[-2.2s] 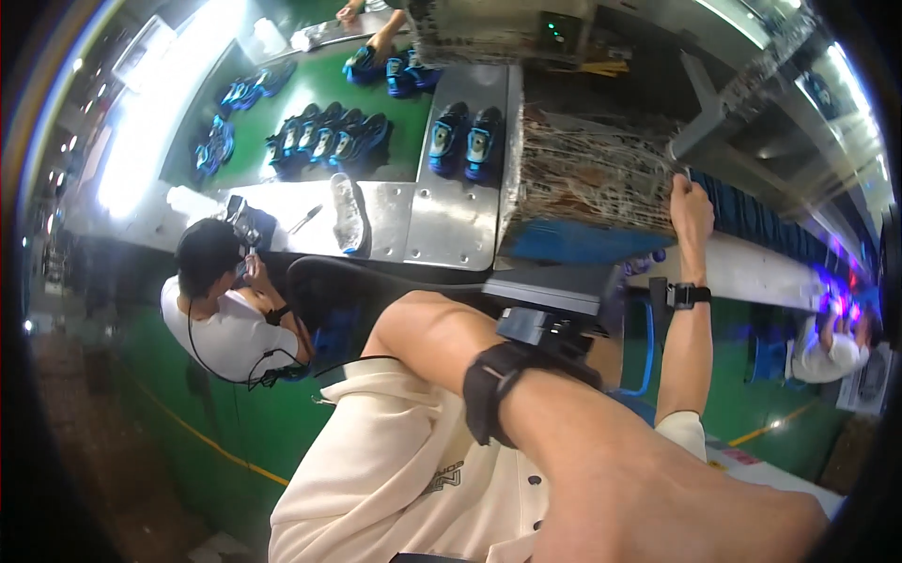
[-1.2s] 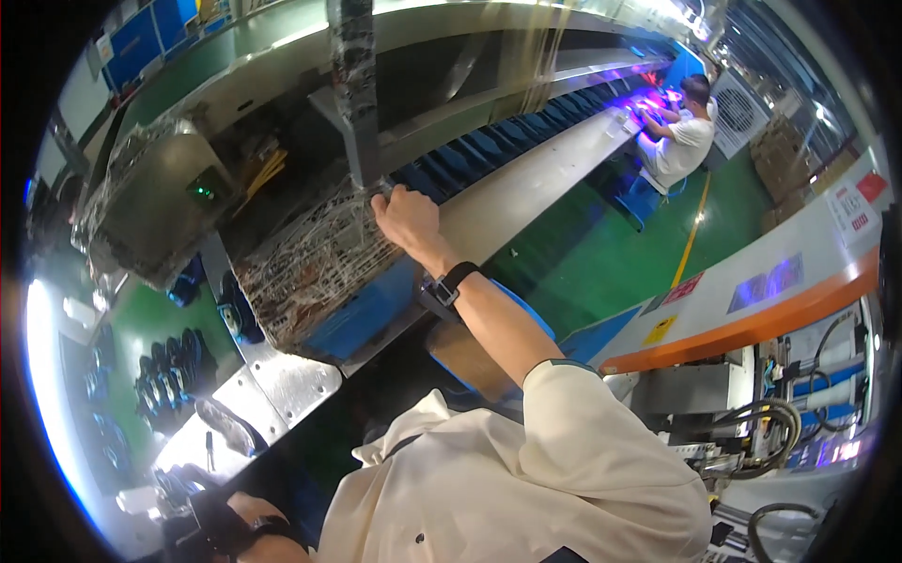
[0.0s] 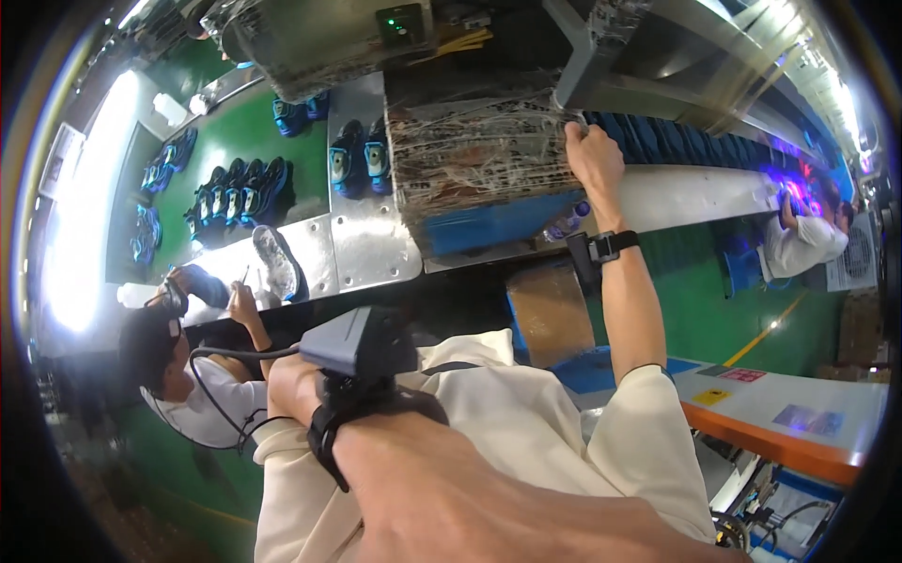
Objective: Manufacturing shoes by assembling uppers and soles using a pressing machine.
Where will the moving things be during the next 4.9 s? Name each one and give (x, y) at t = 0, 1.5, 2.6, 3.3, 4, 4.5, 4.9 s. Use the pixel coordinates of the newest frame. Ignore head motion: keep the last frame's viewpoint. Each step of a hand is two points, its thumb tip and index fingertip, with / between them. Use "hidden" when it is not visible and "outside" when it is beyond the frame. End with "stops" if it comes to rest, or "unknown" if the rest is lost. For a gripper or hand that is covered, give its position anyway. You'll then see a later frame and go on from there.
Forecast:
black and blue sneaker: hidden hidden outside outside outside (527, 124) (510, 108)
right hand: (575, 124)/(589, 140) (573, 122)/(588, 135) (568, 126)/(574, 117) (564, 136)/(580, 131) (555, 133)/(589, 108) (503, 180)/(543, 126) (529, 180)/(569, 117)

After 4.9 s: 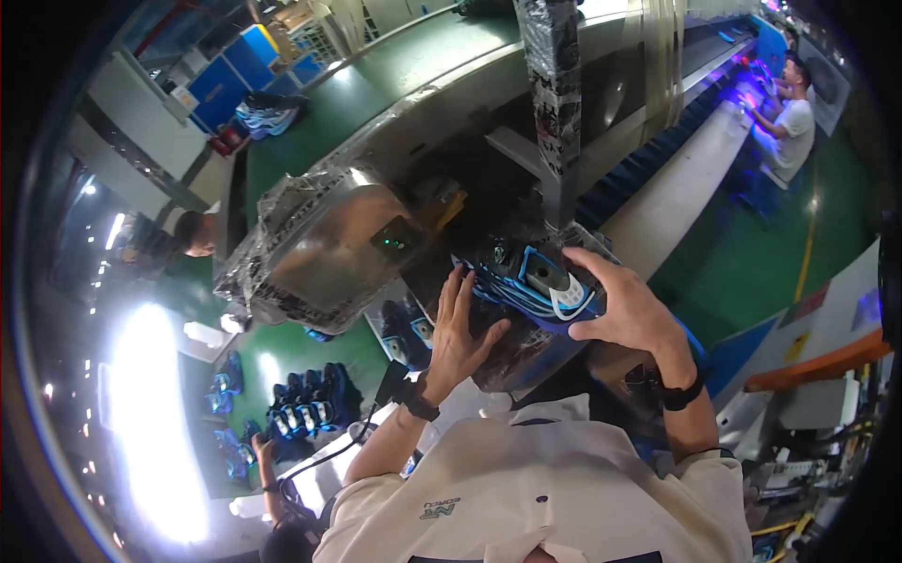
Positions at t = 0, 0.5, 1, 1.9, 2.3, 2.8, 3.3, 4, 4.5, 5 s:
black and blue sneaker: (528, 286) (496, 271) (499, 270) (672, 467) hidden hidden outside (760, 548) (760, 548) hidden
black and blue sneaker: hidden hidden hidden (764, 541) (764, 541) (767, 541) (740, 550) (621, 488) (441, 437) (372, 363)
left hand: (508, 324)/(474, 275) (510, 331)/(479, 275) (515, 331)/(483, 275) (648, 441)/(669, 417) (749, 552)/(750, 538) (754, 548)/(761, 535) (738, 534)/(736, 529) (593, 497)/(590, 484) (426, 450)/(426, 447) (370, 372)/(367, 376)
right hand: (570, 325)/(572, 252) (561, 299)/(578, 260) (564, 290)/(568, 214) (643, 493)/(713, 461) unknown

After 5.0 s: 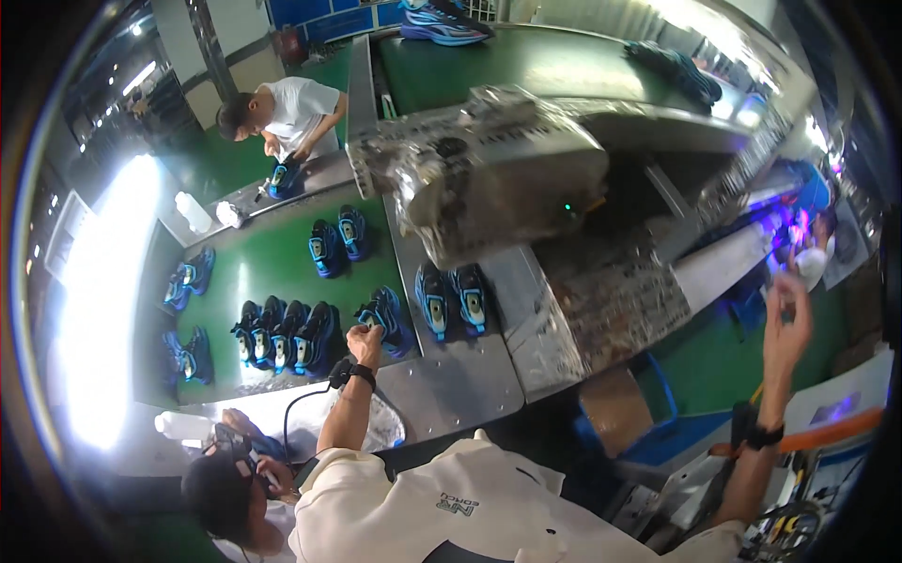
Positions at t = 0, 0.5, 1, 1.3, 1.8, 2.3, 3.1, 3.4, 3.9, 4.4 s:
black and blue sneaker: (386, 321) (394, 305) (395, 302) (396, 300) (390, 315) stops
black and blue sneaker: (444, 24) (444, 24) (454, 33) (487, 47) (579, 70) (730, 470) outside outside outside outside
black and blue sneaker: hidden hidden hidden hidden hidden outside outside outside outside (689, 540)
left hand: (380, 330)/(372, 333) (417, 329)/(389, 310) (418, 331)/(390, 310) (415, 329)/(388, 309) (451, 325)/(450, 317) (701, 442)/(718, 435) outside outside (682, 557)/(679, 552) (636, 507)/(632, 494)
right hand: (772, 294)/(779, 280) (509, 30)/(517, 4) (478, 40)/(493, 23) (511, 51)/(526, 38) (643, 108)/(626, 46) (734, 513)/(763, 491) outside outside outside outside

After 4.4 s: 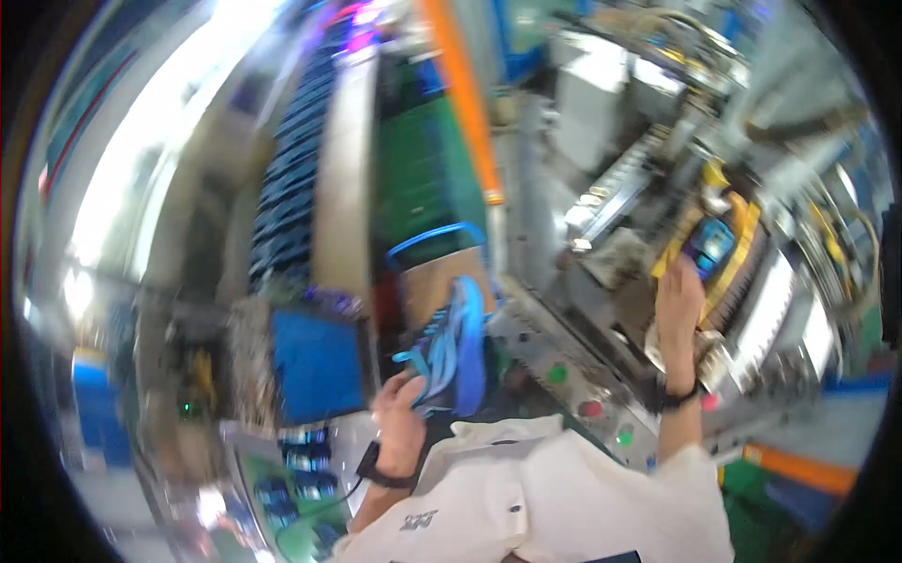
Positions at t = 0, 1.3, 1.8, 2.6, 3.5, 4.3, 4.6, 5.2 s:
black and blue sneaker: (448, 349) (268, 489) (258, 479) hidden hidden hidden hidden hidden
black and blue sneaker: (88, 400) (88, 400) (134, 381) (122, 375) (473, 420) (759, 438) (798, 365) (725, 272)
black and blue sneaker: hidden hidden hidden hidden (700, 398) (745, 266) (736, 278) (588, 317)
left hand: (419, 381)/(419, 370) (285, 488)/(292, 487) (279, 469)/(278, 473) (307, 455)/(312, 454) (461, 393)/(467, 340) (729, 276)/(720, 257) (711, 276)/(707, 272) (514, 350)/(516, 335)
right hand: (665, 276)/(675, 257) (133, 338)/(119, 329) (132, 347)/(116, 334) (137, 351)/(112, 340) (508, 395)/(541, 347) (755, 459)/(777, 453) (808, 376)/(824, 372) (733, 253)/(749, 251)

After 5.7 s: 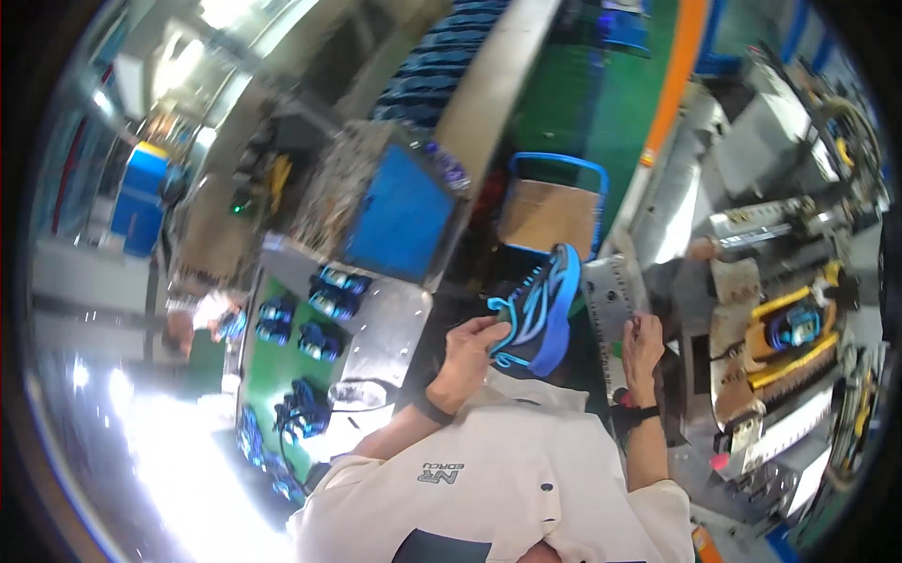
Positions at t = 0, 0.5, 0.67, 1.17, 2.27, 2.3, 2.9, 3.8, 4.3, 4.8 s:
black and blue sneaker: (536, 312) (380, 348) (345, 341) (327, 322) (323, 329) stops
black and blue sneaker: (171, 199) (171, 199) (171, 199) (171, 199) (189, 167) (194, 179) (581, 349) outside (777, 422) (781, 375)
black and blue sneaker: hidden hidden hidden hidden hidden hidden (693, 541) (786, 393) (749, 419) (587, 309)
left hand: (505, 327)/(506, 319) (379, 362)/(378, 364) (344, 351)/(345, 354) (348, 323)/(344, 330) (288, 283)/(321, 263) (280, 273)/(317, 253) (554, 349)/(588, 304) (770, 386)/(772, 370) (704, 384)/(705, 377) (522, 317)/(525, 308)
right hand: (636, 325)/(641, 316) (643, 304)/(647, 294) (636, 240)/(641, 230) (204, 122)/(183, 125) (164, 79)/(167, 75) (172, 82)/(176, 75) (597, 407)/(653, 367) outside (795, 423)/(797, 435) (774, 372)/(793, 378)

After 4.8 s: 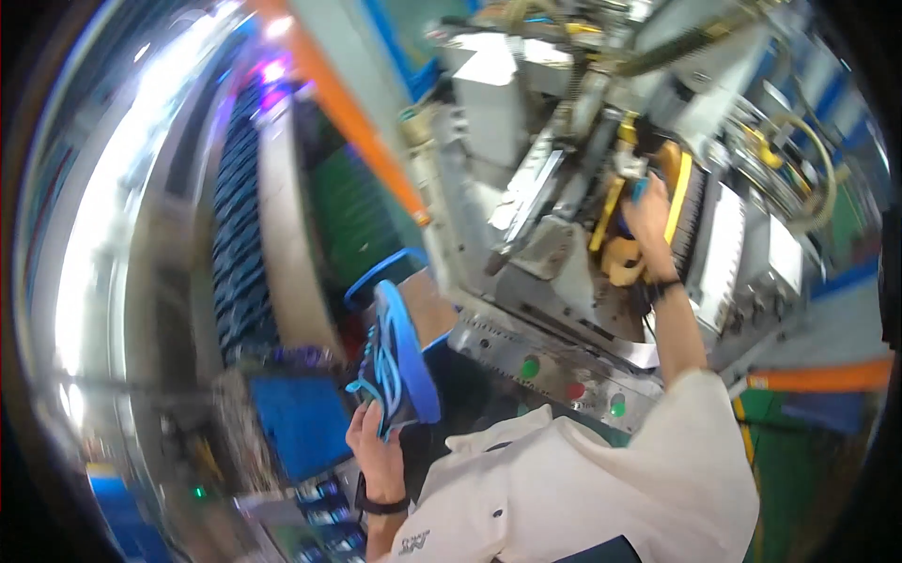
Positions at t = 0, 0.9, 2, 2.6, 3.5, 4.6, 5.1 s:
black and blue sneaker: (637, 194) (642, 215) hidden hidden hidden hidden hidden
black and blue sneaker: (395, 360) (356, 528) (311, 536) (311, 536) (311, 536) hidden hidden
left hand: (378, 406)/(380, 398) (365, 540)/(371, 534) (318, 514)/(324, 510) outside/(184, 537) outside/(140, 454) (204, 544)/(153, 469) outside/(175, 484)
right hand: (631, 201)/(651, 180) (490, 300)/(486, 289) (247, 312)/(264, 297) (234, 367)/(247, 356) stops

